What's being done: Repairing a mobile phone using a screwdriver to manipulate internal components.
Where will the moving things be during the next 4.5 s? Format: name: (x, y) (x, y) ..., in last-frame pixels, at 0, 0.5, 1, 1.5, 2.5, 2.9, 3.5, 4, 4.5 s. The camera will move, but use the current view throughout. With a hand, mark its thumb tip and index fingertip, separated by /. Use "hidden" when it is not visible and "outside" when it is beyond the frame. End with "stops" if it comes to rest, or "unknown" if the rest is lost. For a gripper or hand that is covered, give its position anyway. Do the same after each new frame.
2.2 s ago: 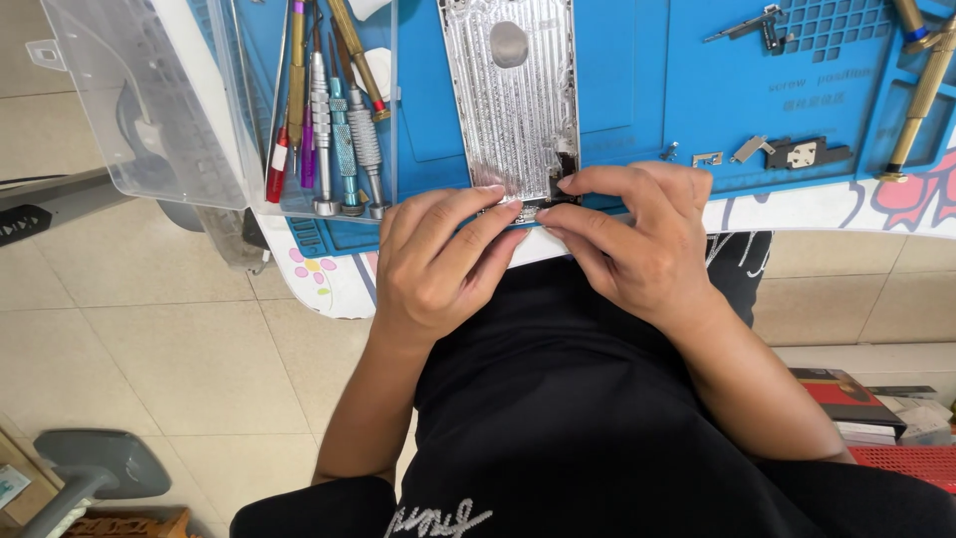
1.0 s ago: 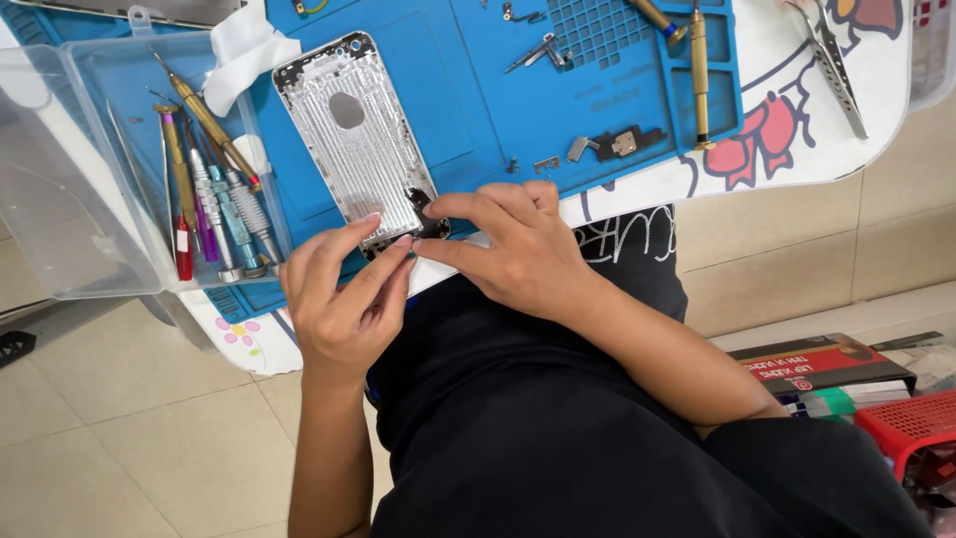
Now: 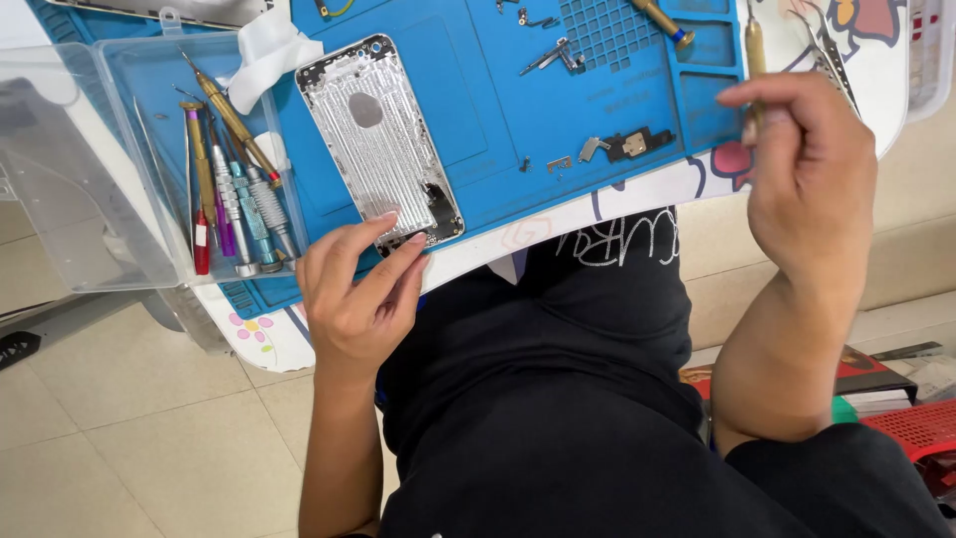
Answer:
gold screwdriver with black band: (754, 75) (675, 245) (637, 216) (640, 214) (493, 237) stops
left hand: (424, 256)/(417, 237) (425, 255)/(416, 238) (426, 251)/(415, 236) (427, 252)/(417, 239) (432, 284)/(400, 259) (424, 282)/(395, 268) stops
right hand: (767, 110)/(750, 102) (648, 262)/(646, 231) (632, 228)/(617, 208) (638, 228)/(625, 207) (484, 241)/(485, 225) (485, 237)/(487, 224) (479, 238)/(484, 222) (482, 239)/(487, 221) (474, 242)/(479, 226)

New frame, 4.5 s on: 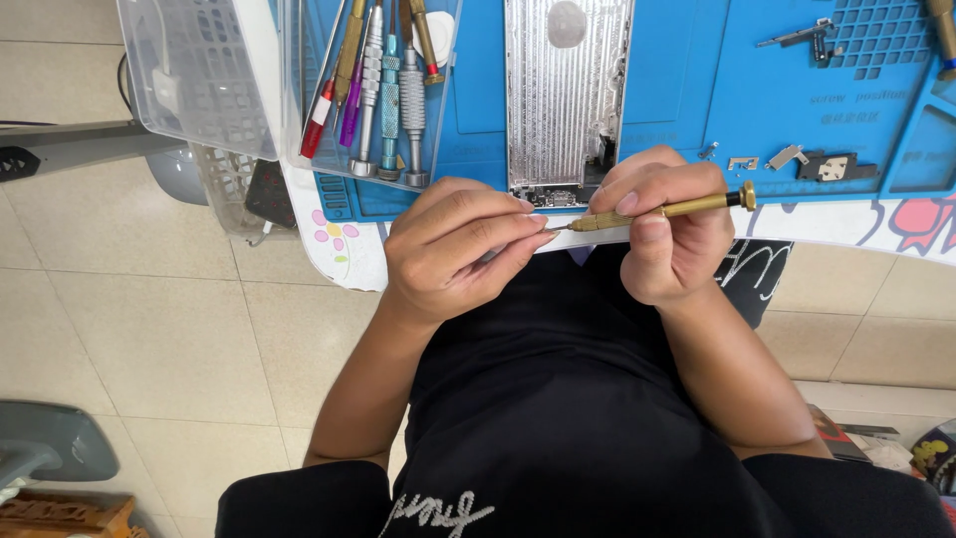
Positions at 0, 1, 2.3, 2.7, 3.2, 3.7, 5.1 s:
gold screwdriver with black band: (657, 211) (701, 221) (640, 213) (628, 223) (619, 242) (604, 233) (610, 235)
left hand: (549, 233)/(536, 220) (557, 228)/(552, 202) stops
right hand: (643, 214)/(641, 198) (701, 238)/(683, 203) (613, 217)/(614, 191) (600, 219)/(602, 197) (590, 243)/(583, 217) (591, 251)/(611, 221) (590, 244)/(639, 239)

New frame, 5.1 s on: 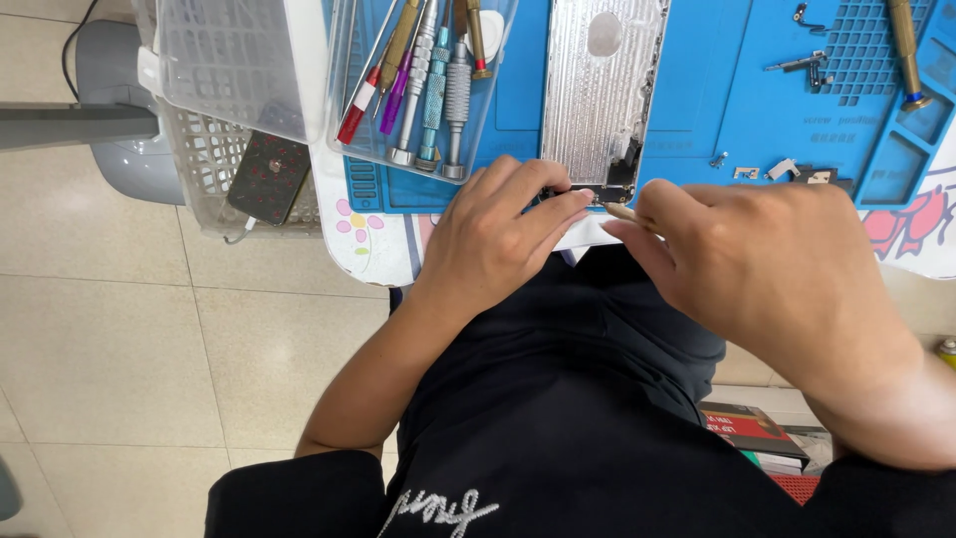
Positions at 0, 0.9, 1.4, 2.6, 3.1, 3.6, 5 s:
gold screwdriver with black band: (645, 223) (899, 207) (819, 242) (819, 235) (814, 229) (812, 227) (741, 237)
left hand: (581, 214)/(586, 192) (584, 221)/(591, 197) (583, 224)/(603, 187) (551, 207)/(569, 192) (556, 212)/(554, 216) (526, 215)/(564, 203) (611, 250)/(607, 212)
right hand: (626, 231)/(672, 226) (880, 212)/(888, 201) (807, 232)/(815, 225) (825, 239)/(803, 220) (824, 232)/(801, 214) (828, 228)/(805, 213) (775, 242)/(735, 227)

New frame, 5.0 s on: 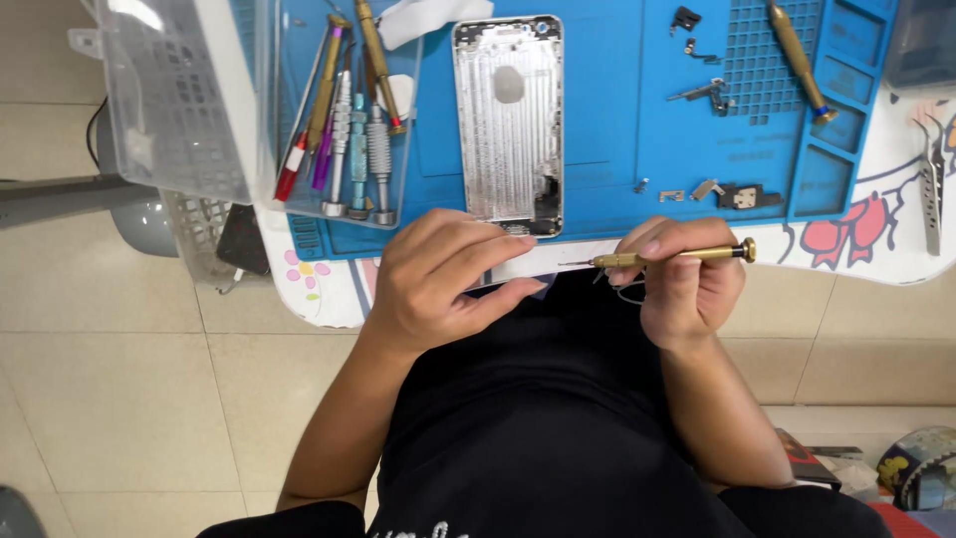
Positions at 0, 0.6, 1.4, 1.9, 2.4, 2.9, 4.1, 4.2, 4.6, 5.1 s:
gold screwdriver with black band: (660, 257) (611, 232) (612, 233) (614, 231) (611, 230) (611, 235) (607, 233) (606, 234) (609, 234) (620, 224)
left hand: (537, 278)/(521, 243) (523, 267)/(506, 251) (523, 256)/(515, 242) (526, 263)/(509, 249) (526, 262)/(512, 246) (526, 266)/(512, 249) (529, 272)/(509, 244) (527, 268)/(508, 244) (520, 261)/(506, 250) (507, 268)/(500, 246)
right hand: (687, 261)/(658, 248) (642, 239)/(610, 224) (631, 236)/(600, 224) (635, 234)/(604, 225) (633, 232)/(602, 224) (631, 237)/(600, 228) (631, 237)/(600, 227) (633, 237)/(601, 228) (633, 237)/(601, 228) (642, 231)/(609, 219)

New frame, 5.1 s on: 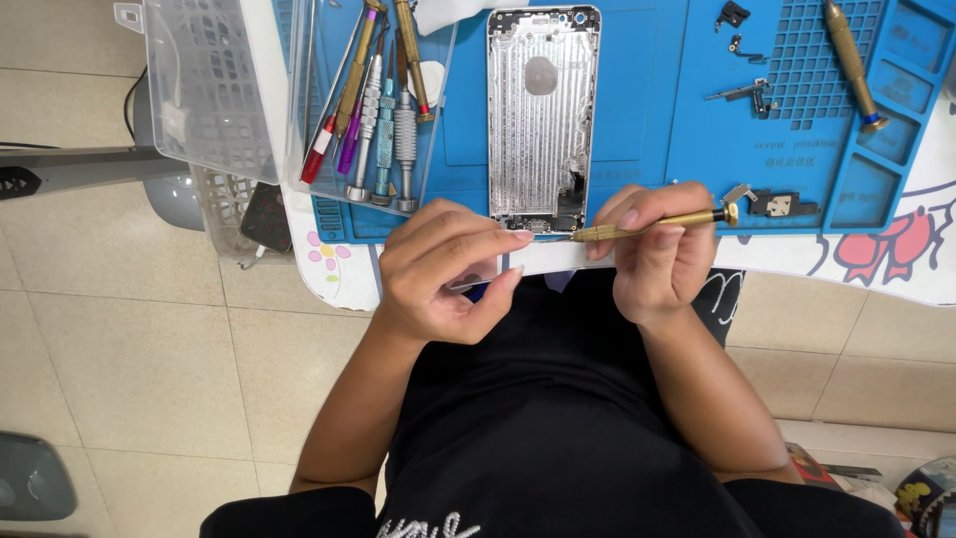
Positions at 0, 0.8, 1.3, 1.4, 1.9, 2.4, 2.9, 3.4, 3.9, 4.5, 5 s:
gold screwdriver with black band: (644, 226) (595, 243) (587, 245) (587, 247) (546, 271) (532, 252) (551, 251) (545, 265) (815, 211) (850, 273) (858, 269)
left hand: (524, 264)/(519, 241) (489, 245)/(505, 221) (491, 247)/(507, 226) (493, 248)/(509, 225) (485, 255)/(500, 225) (475, 251)/(499, 225) (476, 247)/(497, 220) (486, 252)/(504, 221) (507, 274)/(494, 293) (499, 255)/(500, 273) (498, 269)/(513, 224)
right hand: (667, 235)/(632, 220) (588, 258)/(587, 232) (576, 255)/(578, 232) (575, 257)/(575, 233) (530, 275)/(517, 260) (523, 254)/(559, 254) (535, 259)/(575, 260) (533, 269)/(545, 259) (817, 225)/(817, 206) (910, 290)/(853, 258) (934, 261)/(842, 265)

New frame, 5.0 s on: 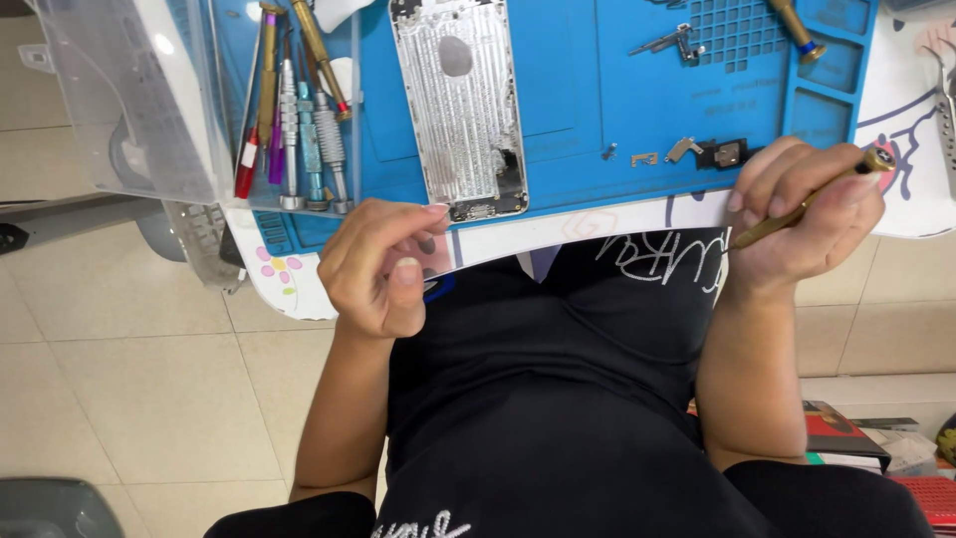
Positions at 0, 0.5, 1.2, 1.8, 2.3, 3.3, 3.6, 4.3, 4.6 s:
gold screwdriver with black band: (804, 206) (765, 249) (683, 172) (664, 158) (668, 151) (669, 152) (670, 153) (664, 145) (670, 139)
left hand: (411, 253)/(432, 206) (418, 255)/(436, 213) (428, 248)/(444, 216) stops
right hand: (874, 186)/(791, 206) (747, 231)/(735, 264) (667, 176)/(672, 152) (649, 166)/(656, 152) (652, 164)/(670, 157) (656, 161)/(685, 149) (654, 161)/(686, 152) (664, 157)/(685, 153) (672, 152)/(694, 144)

